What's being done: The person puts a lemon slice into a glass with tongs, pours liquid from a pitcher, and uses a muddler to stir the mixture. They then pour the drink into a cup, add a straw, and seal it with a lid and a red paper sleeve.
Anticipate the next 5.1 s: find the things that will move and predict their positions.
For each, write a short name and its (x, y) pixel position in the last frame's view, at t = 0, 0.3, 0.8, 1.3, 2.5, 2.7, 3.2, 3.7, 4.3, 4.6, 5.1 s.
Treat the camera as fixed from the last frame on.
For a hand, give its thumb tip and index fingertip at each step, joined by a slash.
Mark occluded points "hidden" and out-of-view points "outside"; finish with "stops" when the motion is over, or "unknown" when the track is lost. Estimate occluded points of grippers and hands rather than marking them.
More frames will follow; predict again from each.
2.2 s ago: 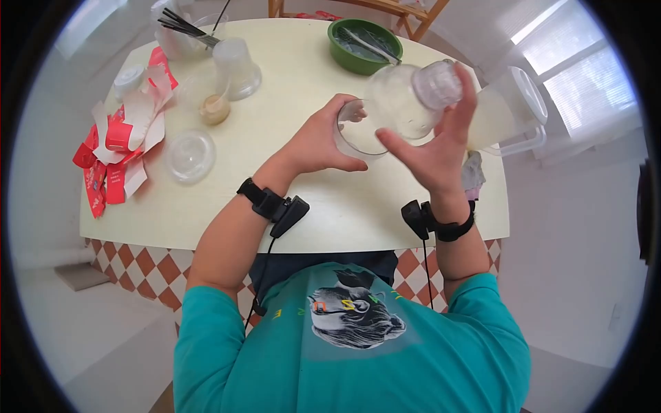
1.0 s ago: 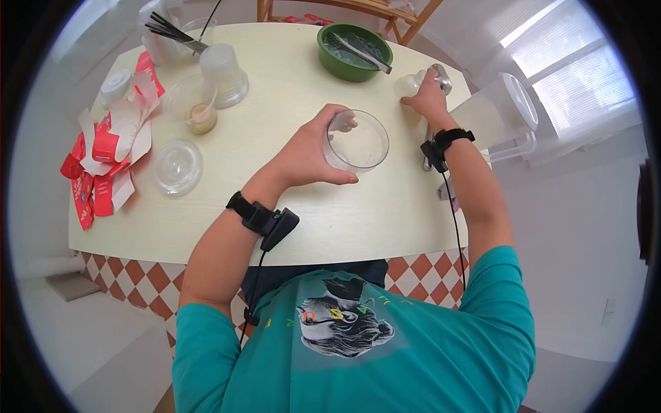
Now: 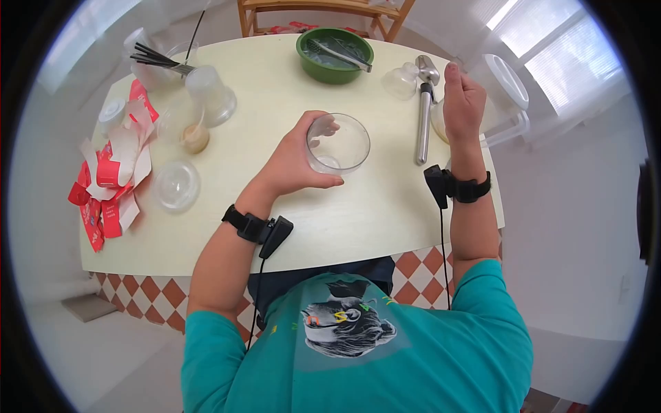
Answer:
clear shaker glass: (336, 146) (329, 142) (325, 134) (334, 113) (357, 128) stops
clear plastic cup of lemon slices: (187, 127) (187, 127) (187, 127) (187, 127) (272, 126) (273, 120) (273, 122) (276, 124) (281, 131) stops
metal tongs: (342, 56) (342, 56) (342, 56) (342, 56) (338, 54) (336, 53) (348, 44) (355, 38) (290, 112) (290, 114) (286, 125)
left hand: (337, 184)/(332, 119) (335, 179)/(324, 116) (323, 172)/(300, 106) (203, 124)/(163, 99) (283, 161)/(263, 114) (285, 147)/(268, 106) (281, 146)/(266, 105) (281, 151)/(268, 108) (282, 154)/(271, 110) stops
right hand: (453, 62)/(444, 90) (417, 99)/(423, 127) (329, 164)/(339, 95) (331, 134)/(356, 74) (363, 65)/(375, 47) (351, 63)/(364, 58) (366, 52)/(374, 50) (386, 45)/(377, 30) (315, 93)/(313, 85) (323, 90)/(319, 83) (318, 95)/(314, 96)

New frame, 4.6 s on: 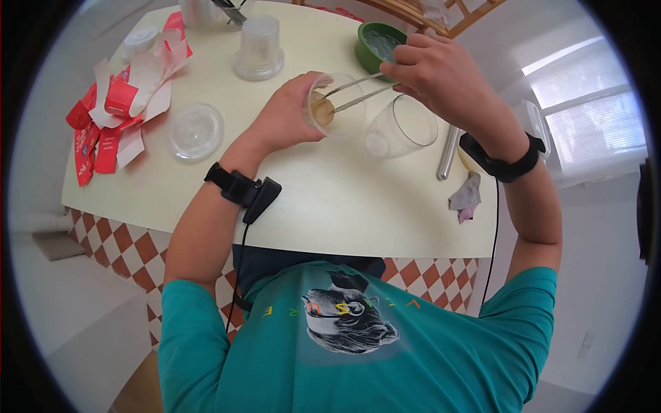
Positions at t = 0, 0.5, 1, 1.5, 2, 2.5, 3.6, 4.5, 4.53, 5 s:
clear plastic cup of lemon slices: (334, 105) (334, 107) (333, 107) (331, 106) (317, 97) (279, 80) (233, 70) (240, 68) stops
metal tongs: (356, 93) (351, 103) (361, 106) (389, 95) (475, 123) (437, 58) (421, 67) stops
lemon slice: hidden hidden (327, 119) (337, 102) (412, 124) (377, 145) (377, 145) hidden hidden hidden
steel muddler with black tip: (449, 154) (449, 154) (449, 154) (449, 154) (449, 154) (449, 154) (449, 154) (472, 155) (476, 157) (553, 146)
left hand: (328, 127)/(329, 81) (329, 130)/(332, 86) (326, 130)/(330, 85) (328, 133)/(328, 85) (322, 124)/(314, 79) (295, 110)/(276, 68) (249, 82)/(207, 60) (415, 156)/(409, 87) (416, 156)/(409, 87) (408, 159)/(405, 103)
right hand: (399, 83)/(399, 75) (394, 85)/(390, 85) (407, 91)/(406, 92) (435, 98)/(431, 82) (502, 131)/(498, 115) (449, 70)/(452, 72) (457, 141)/(459, 133) (463, 180)/(469, 167) (470, 178)/(478, 165) (607, 187)/(608, 171)

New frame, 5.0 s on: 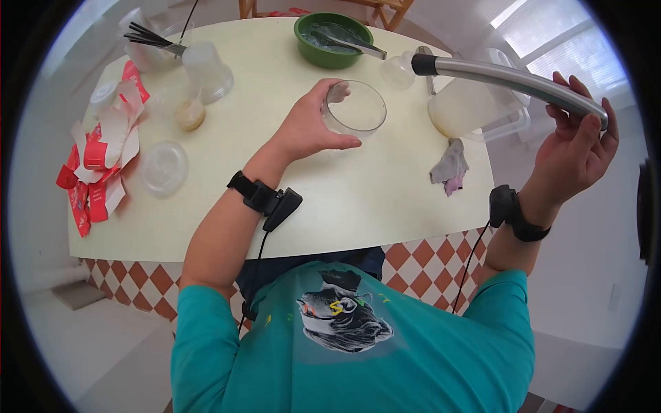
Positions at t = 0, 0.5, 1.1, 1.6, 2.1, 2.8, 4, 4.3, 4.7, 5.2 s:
clear shaker glass: (352, 112) (359, 118) (355, 116) (353, 115) (352, 115) (353, 116) (352, 117) (351, 117) (340, 113) (308, 106)
steel muddler with black tip: (511, 81) (368, 89) (377, 88) (377, 105) (479, 89) (432, 83) (420, 89) (417, 104) stops
left hand: (357, 143)/(344, 85) (360, 149)/(353, 91) (360, 148)/(349, 92) (354, 149)/(348, 90) (351, 149)/(346, 90) (353, 149)/(347, 88) (352, 150)/(347, 89) (354, 149)/(345, 91) (345, 145)/(337, 89) (314, 137)/(301, 81)
right hand: (597, 116)/(594, 96) (385, 61)/(383, 32) (386, 65)/(407, 31) (384, 93)/(409, 66) (506, 103)/(515, 101) (436, 97)/(443, 92) (423, 110)/(429, 111) (440, 84)/(449, 99) (484, 86)/(483, 112) (395, 61)/(410, 64)

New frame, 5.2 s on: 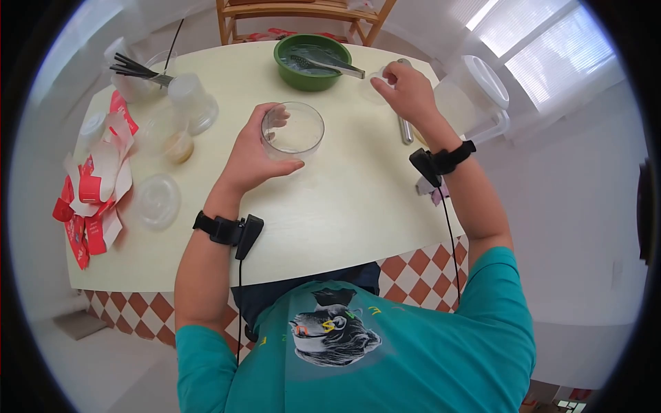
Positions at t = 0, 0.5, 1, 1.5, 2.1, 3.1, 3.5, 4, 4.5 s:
metal tongs: (334, 66) (319, 55) (320, 54) (322, 47) (325, 56) (327, 50) (329, 48) (335, 49) (324, 111)
right hand: (372, 80)/(387, 81) (333, 63)/(343, 58) (338, 57)/(343, 53) (346, 53)/(348, 49) (343, 58)/(349, 50) (352, 58)/(356, 56) (357, 55)/(362, 51) (364, 54)/(367, 52) (377, 108)/(365, 96)

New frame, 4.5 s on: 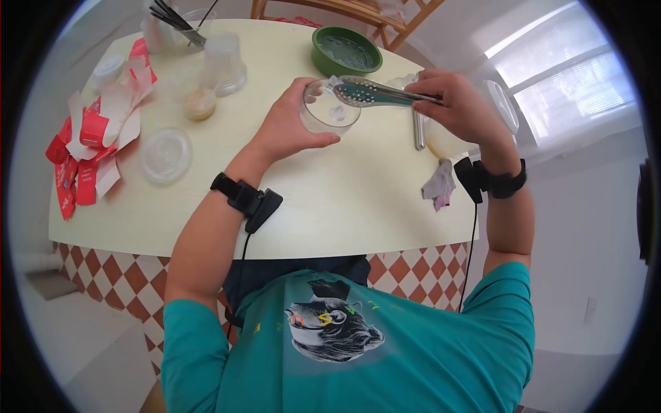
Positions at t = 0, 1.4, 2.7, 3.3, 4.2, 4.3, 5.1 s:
clear shaker glass: (329, 109) (327, 110) (329, 112) (330, 113) (393, 124) (395, 126) (382, 145)
metal tongs: (387, 94) (348, 55) (366, 61) stops
plastic pitcher with white lid: (477, 126) (477, 126) (481, 121) (477, 122) (475, 125) (471, 125) (450, 138)
left hand: (332, 139)/(319, 85) (333, 141)/(319, 85) (330, 144)/(322, 86) (332, 144)/(323, 87) (400, 149)/(395, 99) (404, 151)/(398, 101) (396, 168)/(388, 120)
right hand: (416, 107)/(407, 94) (363, 66)/(375, 60) (507, 126)/(500, 116) (518, 121)/(509, 110) (505, 131)/(496, 119) (503, 132)/(492, 116) (471, 142)/(466, 104)

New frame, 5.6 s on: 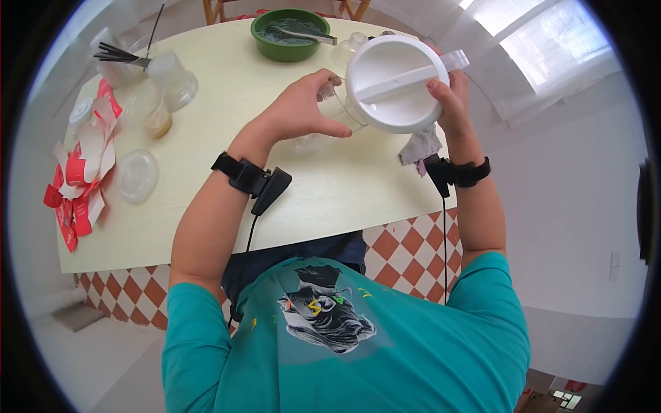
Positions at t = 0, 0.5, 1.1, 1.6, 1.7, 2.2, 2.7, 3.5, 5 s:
clear shaker glass: (332, 114) (350, 98) (311, 96) (263, 99) stops
clear domed shaker lid: (350, 47) (350, 47) (350, 47) (350, 47) (350, 47) (350, 47) (350, 47) (352, 66) (246, 81)
plastic pitcher with white lid: (396, 85) (420, 69) (434, 69) (445, 75) (445, 76) (447, 77) (446, 71) stops
left hand: (348, 134)/(339, 85) (360, 117)/(346, 68) (317, 120)/(305, 67) (270, 123)/(254, 72) (270, 123)/(254, 72) (270, 123)/(253, 74) (269, 125)/(252, 72) (270, 122)/(251, 74) (270, 124)/(252, 78)
right hand: (428, 84)/(418, 48) (459, 65)/(444, 57) (482, 60)/(466, 46) (496, 64)/(478, 52) (496, 65)/(478, 51) (506, 82)/(487, 68) (354, 56)/(366, 34) (364, 50)/(377, 56) (257, 80)/(247, 44)

